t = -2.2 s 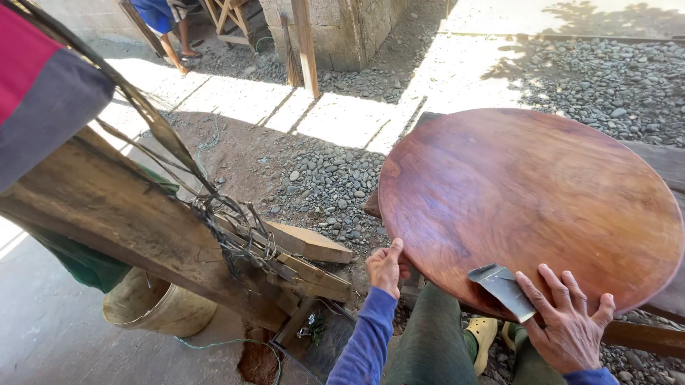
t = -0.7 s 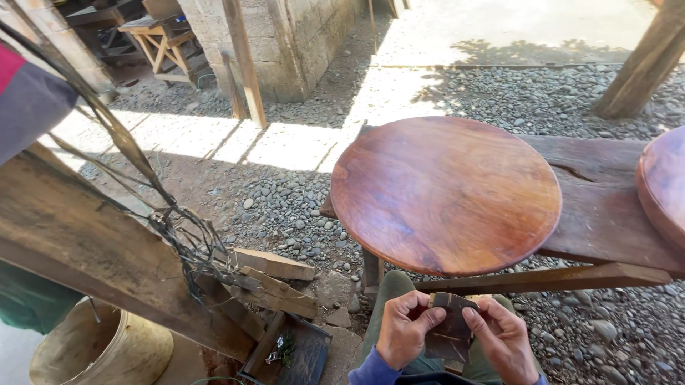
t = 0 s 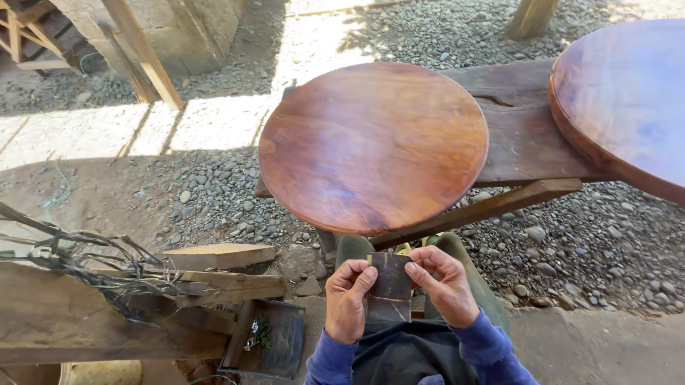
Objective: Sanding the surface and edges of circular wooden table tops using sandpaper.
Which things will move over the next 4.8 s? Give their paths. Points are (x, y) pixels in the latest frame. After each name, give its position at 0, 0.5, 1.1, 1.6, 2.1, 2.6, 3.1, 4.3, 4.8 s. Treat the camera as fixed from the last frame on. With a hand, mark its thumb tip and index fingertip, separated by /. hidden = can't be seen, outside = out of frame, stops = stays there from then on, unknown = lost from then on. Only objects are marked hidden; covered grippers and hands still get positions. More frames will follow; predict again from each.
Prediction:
folded dark sandpaper piece: (390, 284) (392, 278) (391, 268) (379, 270) (377, 273) (375, 276) (347, 282) (290, 264) (286, 248)
left hand: (371, 269)/(374, 269) (365, 266)/(368, 268) (388, 279)/(386, 270) (392, 285)/(389, 276) (388, 281)/(381, 277) (382, 280)/(374, 273) (355, 287)/(348, 263) (298, 254)/(301, 256) (295, 236)/(297, 242)
right hand: (410, 268)/(408, 261) (418, 258)/(413, 256) (412, 262)/(413, 249) (402, 275)/(394, 257) (394, 276)/(392, 262) (389, 277)/(387, 274) (363, 272)/(361, 268) (355, 240)/(351, 233) (384, 209)/(383, 197)

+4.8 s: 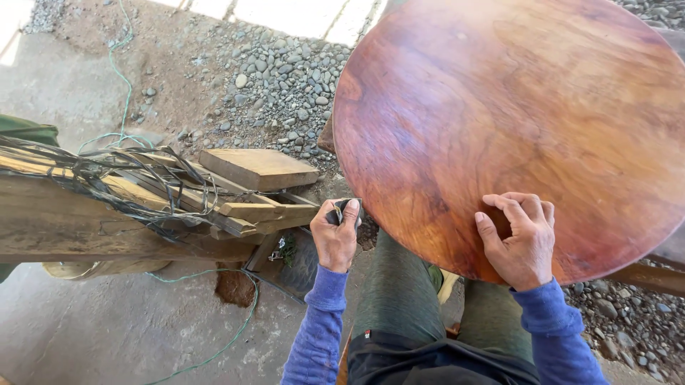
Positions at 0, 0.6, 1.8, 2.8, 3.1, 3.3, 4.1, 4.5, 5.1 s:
folded dark sandpaper piece: (340, 212) (340, 202) (332, 181) (349, 196) (353, 203) (347, 196) (349, 197) (355, 187) (376, 212)
left hand: (355, 201)/(354, 208) (356, 188)/(343, 204) (344, 171)/(329, 185) (364, 183)/(349, 199) (368, 190)/(353, 207) (360, 182)/(346, 202) (363, 185)/(353, 204) (372, 178)/(358, 198) (388, 198)/(377, 215)
right hand: (481, 216)/(488, 200) (480, 215)/(488, 198) (480, 212)/(487, 194) (485, 209)/(493, 191) (486, 208)/(492, 190) (485, 207)/(491, 188) (484, 205)/(490, 188) (488, 202)/(495, 186) (490, 202)/(496, 187)

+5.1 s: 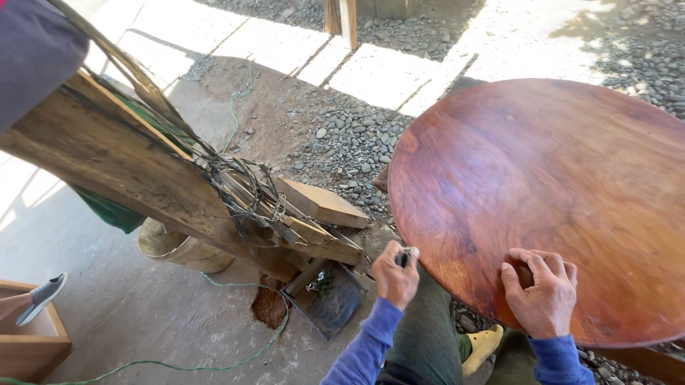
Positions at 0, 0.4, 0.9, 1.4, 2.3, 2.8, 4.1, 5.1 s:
folded dark sandpaper piece: (404, 258) (401, 255) (395, 255) (379, 228) (363, 195) (358, 195) (363, 212) (359, 234)
left hand: (417, 247)/(404, 260) (415, 247)/(401, 260) (410, 245)/(394, 260) (396, 221)/(380, 235) (377, 189)/(371, 196) (372, 189)/(366, 197) (380, 208)/(371, 217) (374, 223)/(370, 231)
right hand: (508, 266)/(515, 253) (508, 265)/(514, 253) (509, 267)/(515, 255) (510, 271)/(517, 259) (592, 253)/(610, 250) (594, 251)/(624, 245) (586, 251)/(618, 242) (582, 249)/(616, 239)

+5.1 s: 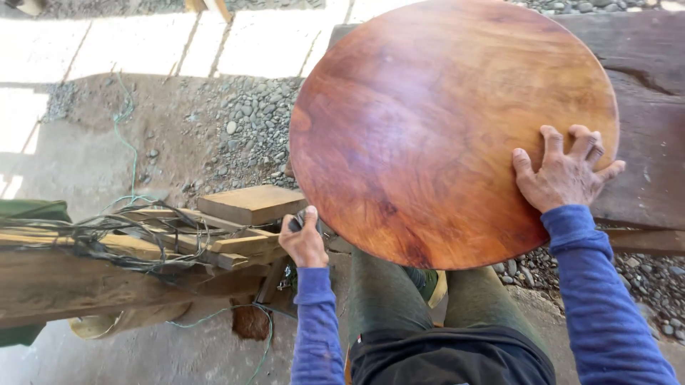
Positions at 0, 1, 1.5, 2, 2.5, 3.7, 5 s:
folded dark sandpaper piece: (299, 221) (327, 244) (365, 253) (380, 253) (375, 256) (413, 269) (476, 273)
left hand: (310, 203)/(308, 214) (342, 229)/(334, 249) (380, 240)/(367, 255) (391, 247)/(378, 253) (389, 256)/(370, 255) (424, 270)/(407, 265) (488, 275)/(471, 272)
right hand: (517, 155)/(546, 132) (512, 166)/(538, 142) (532, 209)/(567, 193) (559, 230)/(504, 199) (530, 226)/(496, 197) (523, 234)/(490, 207) (505, 235)/(482, 217)

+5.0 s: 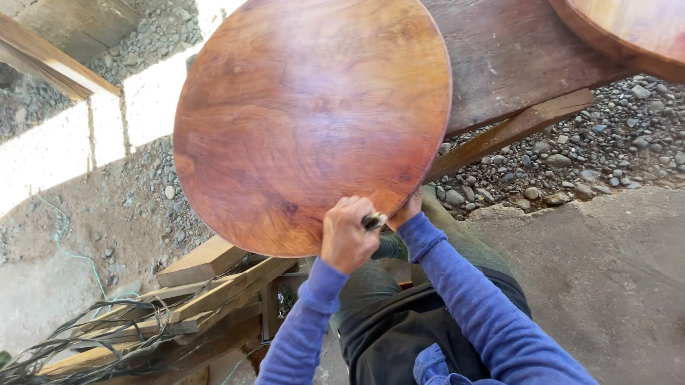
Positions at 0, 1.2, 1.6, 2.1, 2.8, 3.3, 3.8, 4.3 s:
folded dark sandpaper piece: (372, 221) (426, 152) (431, 133) (411, 171) (341, 228) (319, 235) (224, 248) (212, 235)
left hand: (383, 217)/(368, 223) (430, 151)/(416, 153) (437, 131)/(422, 135) (423, 165)/(403, 172) (351, 221)/(333, 225) (327, 231)/(309, 235) (231, 232)/(225, 247) (215, 222)/(219, 228)
right hand: (414, 171)/(391, 166) (400, 181)/(380, 176) (405, 180)/(380, 175) (404, 178)/(382, 174) (405, 172)/(380, 168) (400, 161)/(375, 160) (427, 142)/(427, 138) (391, 123)/(403, 99)

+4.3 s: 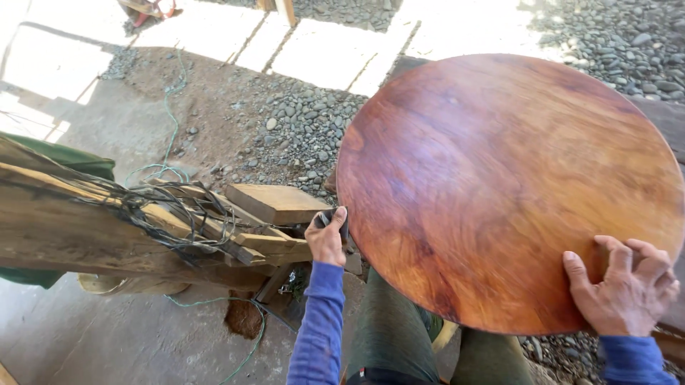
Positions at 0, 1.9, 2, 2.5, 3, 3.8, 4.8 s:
folded dark sandpaper piece: (331, 220) (345, 228) (348, 248) (358, 267) (370, 280) (382, 292) (344, 216)
left hand: (341, 212)/(339, 218) (355, 216)/(354, 223) (363, 231)/(360, 239) (374, 254)/(365, 262) (394, 270)/(378, 282) (398, 281)/(384, 297) (359, 207)/(344, 220)
right hand: (571, 261)/(604, 253) (551, 254)/(590, 228) (546, 262)/(587, 238) (542, 267)/(583, 244) (544, 269)/(581, 250) (544, 269)/(576, 249) (560, 274)/(597, 256)

